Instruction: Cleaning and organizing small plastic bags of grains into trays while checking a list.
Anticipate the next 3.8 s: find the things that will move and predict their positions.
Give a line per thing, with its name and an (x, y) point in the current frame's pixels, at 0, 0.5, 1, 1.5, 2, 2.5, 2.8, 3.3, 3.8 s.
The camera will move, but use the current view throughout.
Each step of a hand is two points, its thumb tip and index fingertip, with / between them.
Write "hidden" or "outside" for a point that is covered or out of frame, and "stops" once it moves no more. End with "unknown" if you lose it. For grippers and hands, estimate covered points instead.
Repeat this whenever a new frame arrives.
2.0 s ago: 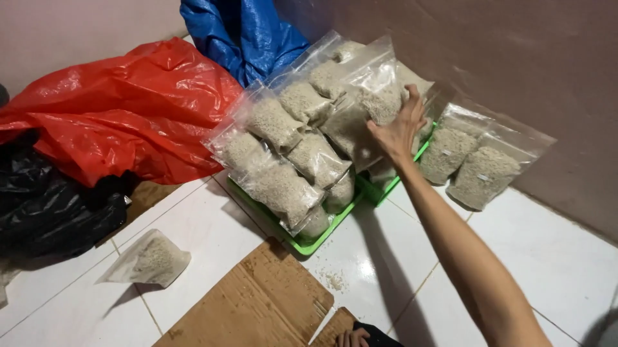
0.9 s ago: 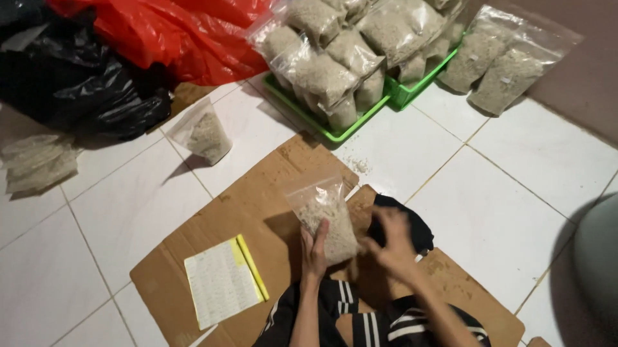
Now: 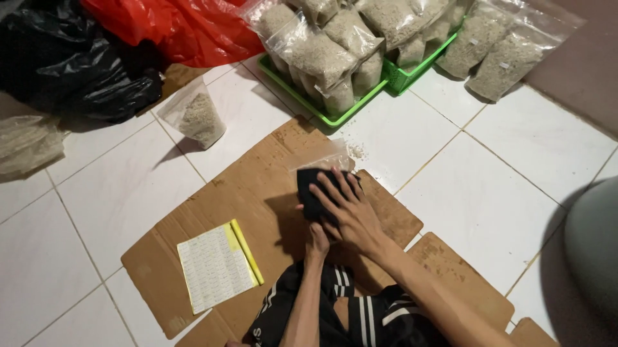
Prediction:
clear zip bag of grains: (326, 183) (326, 179) (315, 199) (322, 200) (323, 182) (318, 180) (324, 201) (317, 176) (314, 197)
black cloth: (322, 193) (329, 201) (325, 176) (320, 170) (325, 192) (326, 200) (321, 172) (328, 198) (328, 168)
left hand: (317, 215)/(319, 213) (320, 212)/(313, 198) (303, 201)/(301, 187) (306, 209)/(319, 205) (304, 210)/(300, 193) (306, 214)/(298, 192) (316, 212)/(307, 200) (309, 210)/(313, 195) (299, 199)/(301, 186)
right hand: (320, 218)/(310, 185) (325, 229)/(314, 199) (328, 202)/(321, 175) (317, 196)/(308, 167) (313, 221)/(303, 190) (331, 228)/(314, 206) (313, 198)/(301, 171) (323, 233)/(311, 204) (332, 199)/(323, 171)

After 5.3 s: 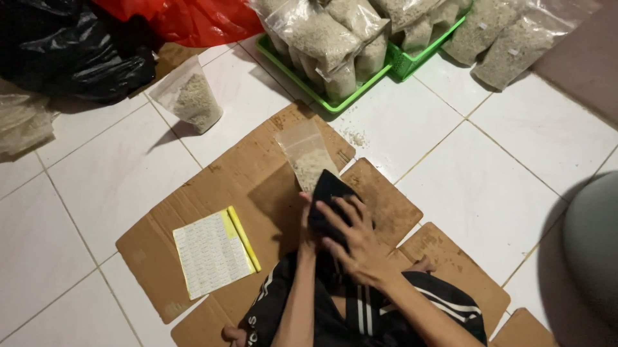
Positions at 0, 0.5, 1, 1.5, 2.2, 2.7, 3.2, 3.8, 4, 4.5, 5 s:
clear zip bag of grains: (313, 172) (331, 192) (321, 183) (307, 174) (317, 187) (320, 182) (324, 185) (310, 182) (305, 184) (270, 188) (281, 184)
black cloth: (332, 204) (346, 178) (320, 177) (326, 197) (338, 173) (328, 176) (377, 180) (356, 232) (370, 215) (344, 222) (437, 154)
left hand: (311, 202)/(318, 190) (321, 204)/(325, 190) (316, 212)/(330, 202) (301, 202)/(312, 192) (314, 201)/(323, 190) (324, 214)/(325, 197) (325, 200)/(324, 191) (311, 194)/(305, 192) (311, 193)/(313, 197) (276, 209)/(274, 199) (288, 202)/(290, 196)
right hand: (331, 235)/(324, 200) (343, 166)/(329, 145) (307, 204)/(294, 178) (331, 215)/(321, 187) (347, 188)/(334, 167) (320, 190)/(310, 165) (402, 163)/(388, 163) (366, 194)/(361, 195) (387, 181)/(400, 200) (348, 206)/(353, 193) (431, 176)/(424, 144)

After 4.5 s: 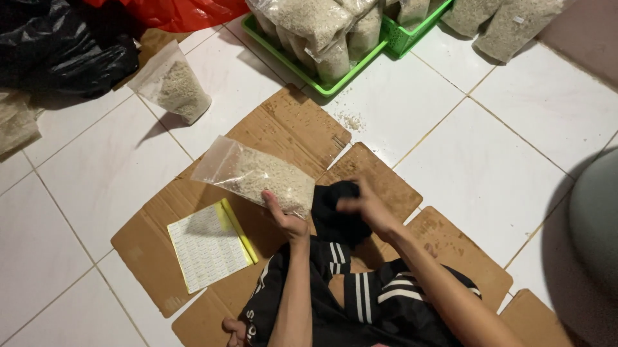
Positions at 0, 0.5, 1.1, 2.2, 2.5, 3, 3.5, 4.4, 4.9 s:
clear zip bag of grains: (263, 178) (273, 174) (286, 175) (323, 183) (310, 177) (324, 180) (330, 176) (335, 183) (337, 184)
black cloth: (338, 212) (432, 136) (384, 177) (338, 161) (339, 190) (368, 155) (391, 199) stops
left hand: (270, 200)/(268, 189) (281, 193)/(284, 186) (285, 183)/(282, 172) (322, 199)/(316, 186) (306, 198)/(314, 187) (311, 194)/(325, 183) (315, 185)/(319, 173) (339, 181)/(324, 173) (334, 177)/(325, 176)
right hand: (341, 195)/(347, 181) (428, 159)/(419, 126) (399, 186)/(379, 154) (338, 159)/(331, 131) (342, 195)/(337, 163) (377, 154)/(376, 130) (342, 196)/(344, 164) (339, 187)/(347, 170) (338, 184)/(346, 171)

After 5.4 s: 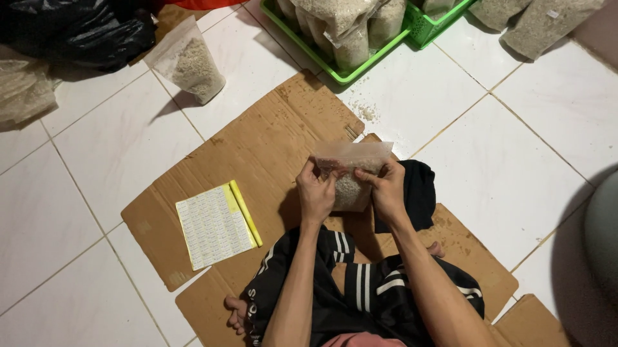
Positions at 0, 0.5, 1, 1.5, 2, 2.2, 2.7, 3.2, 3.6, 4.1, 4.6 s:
clear zip bag of grains: (351, 178) (349, 184) (349, 173) (327, 183) (318, 178) stops
yellow-backed sheet of white labels: (217, 225) (217, 225) (217, 225) (217, 225) (217, 225) (204, 231) (296, 198) (341, 159) (331, 153) stops
left hand: (338, 170)/(336, 163) (342, 168)/(336, 175) (326, 162)/(328, 167) (308, 163)/(310, 165) (231, 201)/(229, 184) (221, 207)/(233, 190) (299, 171)/(310, 161) (341, 174)/(337, 166) (338, 174)/(337, 169) (339, 175)/(335, 172) (339, 173)/(333, 173)
right hand: (354, 174)/(362, 164) (353, 171)/(362, 170) (344, 198)/(356, 154) (328, 202)/(345, 164) (353, 176)/(358, 168) (351, 177)/(356, 170) (299, 209)/(308, 172) (357, 162)/(358, 151) (346, 171)/(349, 161) (345, 173)/(348, 165) (345, 172)/(347, 166)

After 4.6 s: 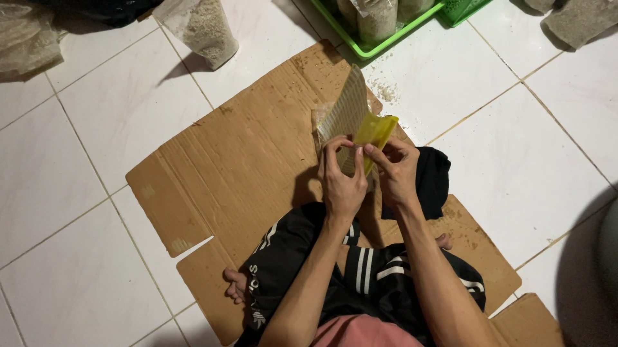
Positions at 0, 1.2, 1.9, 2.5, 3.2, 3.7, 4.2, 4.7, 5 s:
yellow-backed sheet of white labels: (355, 121) (356, 123) (358, 125) (427, 118) (424, 111) (424, 109) (421, 108) (279, 146) (230, 174)
small white sticker label: hidden hidden (357, 149) (349, 151) (349, 147) (340, 145) (339, 151) (344, 149) (347, 149)
left hand: (358, 148)/(352, 146) (358, 147)/(351, 150) (350, 147)/(351, 148) (344, 149)/(341, 153) (343, 144)/(340, 149) (345, 146)/(332, 148) (338, 142)/(331, 148) (339, 167)/(336, 166) (340, 158)/(337, 151)
right hand: (364, 147)/(368, 141) (364, 148)/(366, 140) (367, 144)/(365, 138) (435, 126)/(435, 123) (431, 124)/(432, 123) (432, 125)/(434, 121) (434, 127)/(436, 122) (299, 140)/(305, 148) (315, 149)/(311, 118)

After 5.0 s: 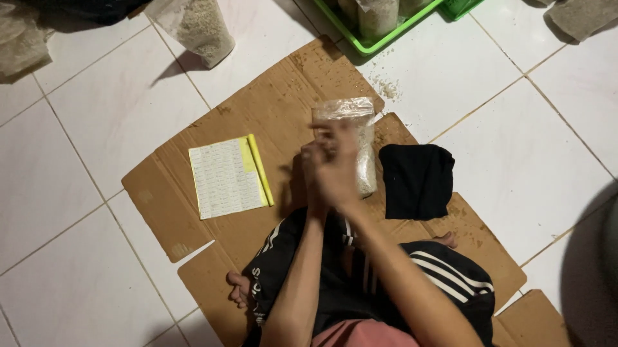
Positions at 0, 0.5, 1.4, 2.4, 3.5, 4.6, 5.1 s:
clear zip bag of grains: (353, 150) (353, 150) (348, 154) (352, 156) (351, 154) outside outside
small white sticker label: (348, 152) (352, 150) (350, 154) (354, 160) (354, 163) hidden outside
left hand: (340, 161)/(337, 154) (352, 150)/(346, 152) (345, 152)/(337, 149) (348, 159)/(340, 149) (352, 160)/(343, 154) (363, 156)/(360, 150) (359, 163)/(350, 162)
right hand: (316, 152)/(312, 122) (357, 146)/(359, 141) (350, 150)/(362, 133) (359, 159)/(376, 133) (355, 163)/(378, 127) (523, 50)/(553, 26) outside

